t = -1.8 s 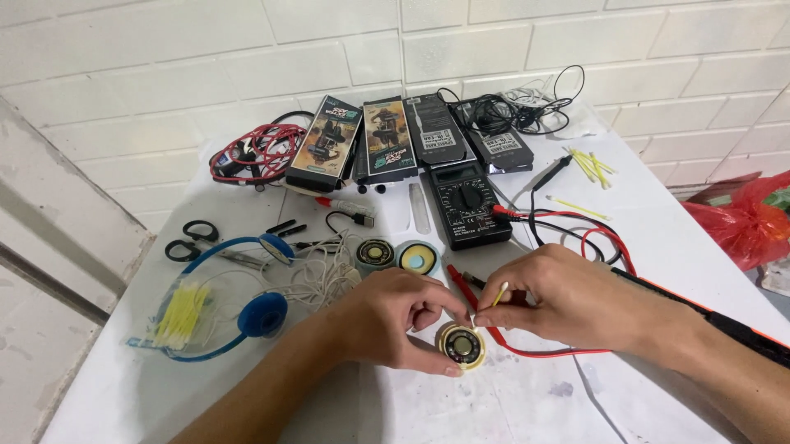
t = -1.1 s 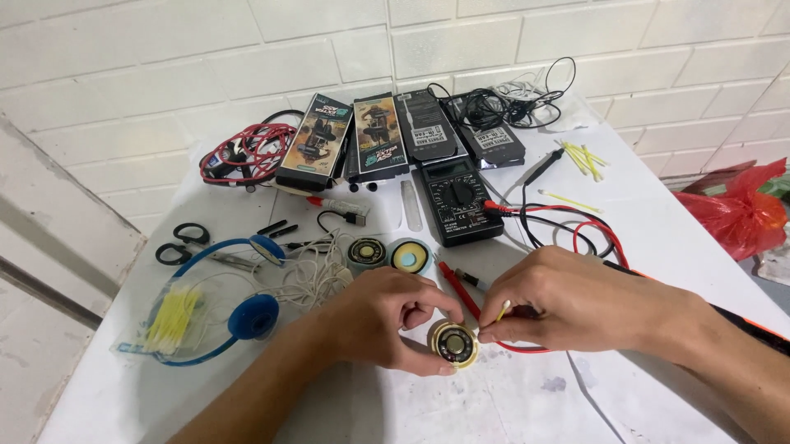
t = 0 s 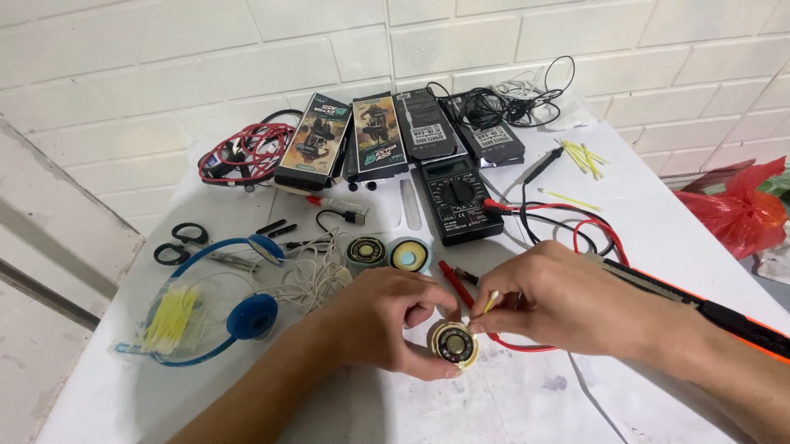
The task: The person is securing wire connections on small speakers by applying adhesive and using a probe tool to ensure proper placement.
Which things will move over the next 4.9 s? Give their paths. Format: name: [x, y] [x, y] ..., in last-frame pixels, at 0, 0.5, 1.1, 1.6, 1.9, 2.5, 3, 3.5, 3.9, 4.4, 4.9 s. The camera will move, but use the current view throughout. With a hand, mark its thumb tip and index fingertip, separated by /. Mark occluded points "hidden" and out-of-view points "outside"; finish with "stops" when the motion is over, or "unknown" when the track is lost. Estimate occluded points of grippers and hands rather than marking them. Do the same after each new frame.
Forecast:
yellow cotton swab: [486, 308] [484, 316] [486, 322] [495, 317] [492, 318] [486, 320] [489, 327] [493, 327] [492, 334] hidden hidden
right hand: [470, 330]/[482, 325] [463, 341]/[492, 331] [470, 340]/[489, 333] [478, 341]/[485, 334] [473, 357]/[491, 353] [472, 334]/[480, 327] [477, 336]/[488, 337] [475, 340]/[490, 340] [473, 346]/[486, 341] [472, 327]/[473, 319] [472, 352]/[489, 349]

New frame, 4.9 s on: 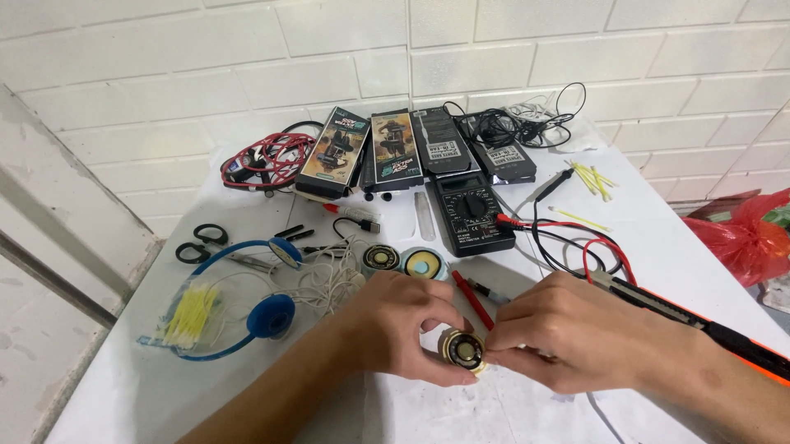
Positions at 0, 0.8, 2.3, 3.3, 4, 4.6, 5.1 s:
left hand: [468, 385]/[462, 338] [461, 379]/[462, 334] [459, 389]/[452, 342] [456, 389]/[452, 336] [460, 388]/[457, 346] [450, 373]/[461, 315] [464, 372]/[454, 324]
right hand: [484, 361]/[500, 359] [484, 359]/[495, 352] [483, 364]/[500, 360] [484, 360]/[496, 354] [486, 356]/[496, 351] [484, 351]/[495, 344] [481, 358]/[494, 354]

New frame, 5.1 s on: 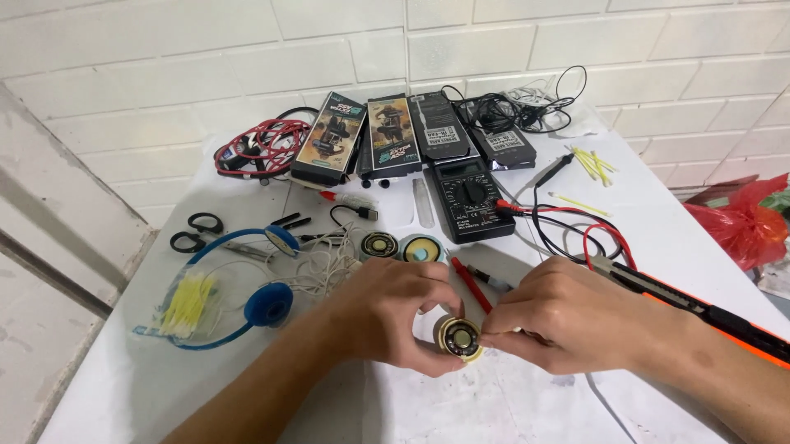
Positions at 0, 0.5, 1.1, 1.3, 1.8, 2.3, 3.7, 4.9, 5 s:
left hand: [463, 358]/[454, 311] [463, 360]/[450, 308] [465, 362]/[452, 310] [458, 364]/[455, 321] [457, 370]/[447, 328] stops
right hand: [480, 345]/[493, 341] [475, 345]/[476, 338] [472, 346]/[472, 344] [484, 332]/[480, 328] [474, 341]/[476, 340] [479, 337]/[481, 340] [458, 358]/[463, 353] [484, 338]/[477, 330] [481, 344]/[483, 344]

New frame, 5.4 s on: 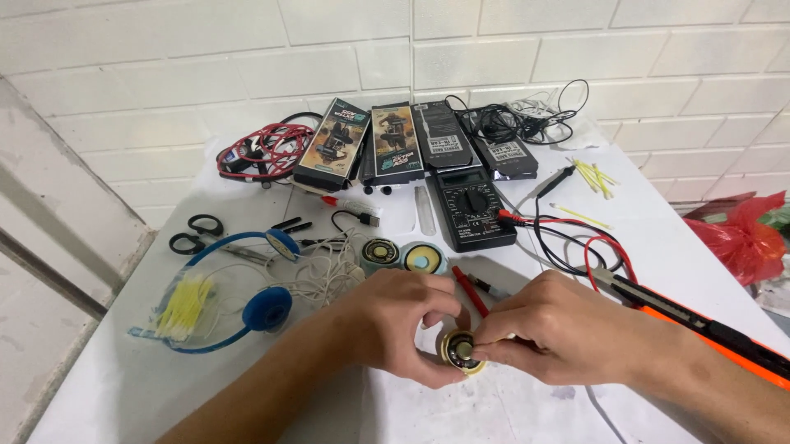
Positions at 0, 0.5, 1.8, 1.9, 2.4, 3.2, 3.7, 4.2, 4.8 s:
right hand: [473, 359]/[482, 353] [481, 345]/[479, 341] [451, 354]/[459, 359] [456, 365]/[456, 362] [475, 353]/[484, 356] [480, 346]/[481, 346] [469, 343]/[477, 341] [457, 367]/[454, 361] [480, 342]/[476, 337]

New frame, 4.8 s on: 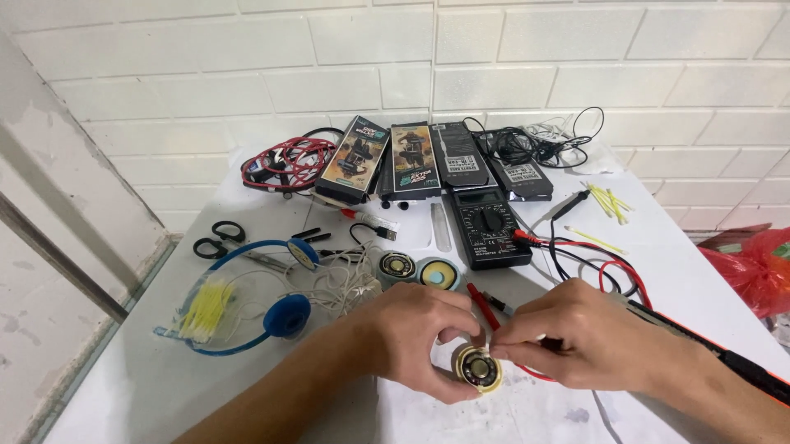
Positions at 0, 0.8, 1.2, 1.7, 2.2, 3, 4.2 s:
yellow cotton swab: [513, 344] [507, 360] [503, 369] [516, 362] stops
right hand: [495, 359]/[491, 354] [471, 375]/[472, 368] [474, 387]/[476, 387] [498, 373]/[510, 380] [491, 379]/[508, 386] [497, 371]/[516, 380] [493, 370]/[519, 376]

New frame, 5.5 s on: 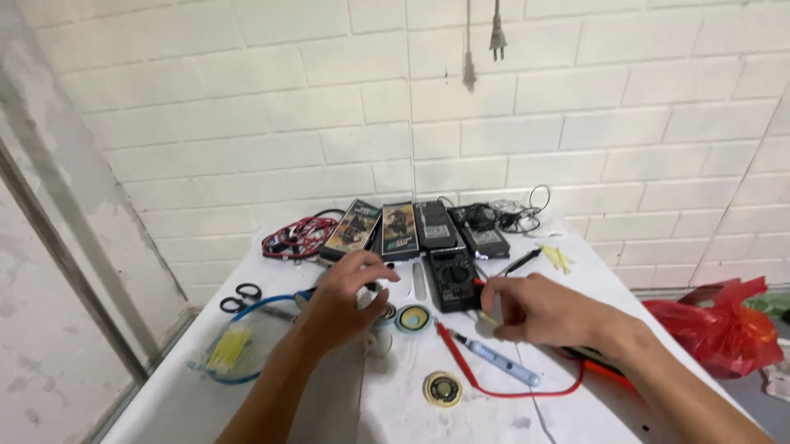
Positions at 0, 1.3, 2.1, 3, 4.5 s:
light blue pen-shaped probe tool: [496, 359] [489, 350] [493, 354] [505, 391] [530, 389]
left hand: [388, 291]/[396, 280] [428, 360]/[423, 307] [436, 349]/[429, 337] [433, 406]/[433, 352] [436, 402]/[441, 356]
right hand: [500, 335]/[494, 318] [464, 351]/[458, 340] [472, 343]/[460, 334] [469, 376]/[440, 379] [492, 375]/[455, 387]

